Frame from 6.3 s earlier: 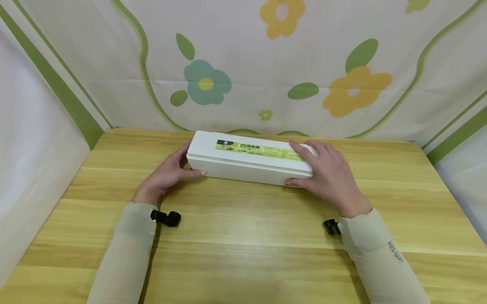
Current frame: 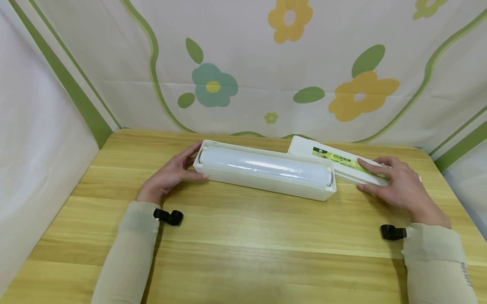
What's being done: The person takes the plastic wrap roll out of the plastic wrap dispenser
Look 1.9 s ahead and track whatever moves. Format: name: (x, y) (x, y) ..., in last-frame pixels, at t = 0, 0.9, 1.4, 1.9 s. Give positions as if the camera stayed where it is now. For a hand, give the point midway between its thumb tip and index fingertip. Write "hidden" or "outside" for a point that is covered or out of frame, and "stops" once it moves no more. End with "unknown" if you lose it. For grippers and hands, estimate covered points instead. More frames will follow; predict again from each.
right hand: (363, 174) (362, 173) (362, 173) (352, 163)

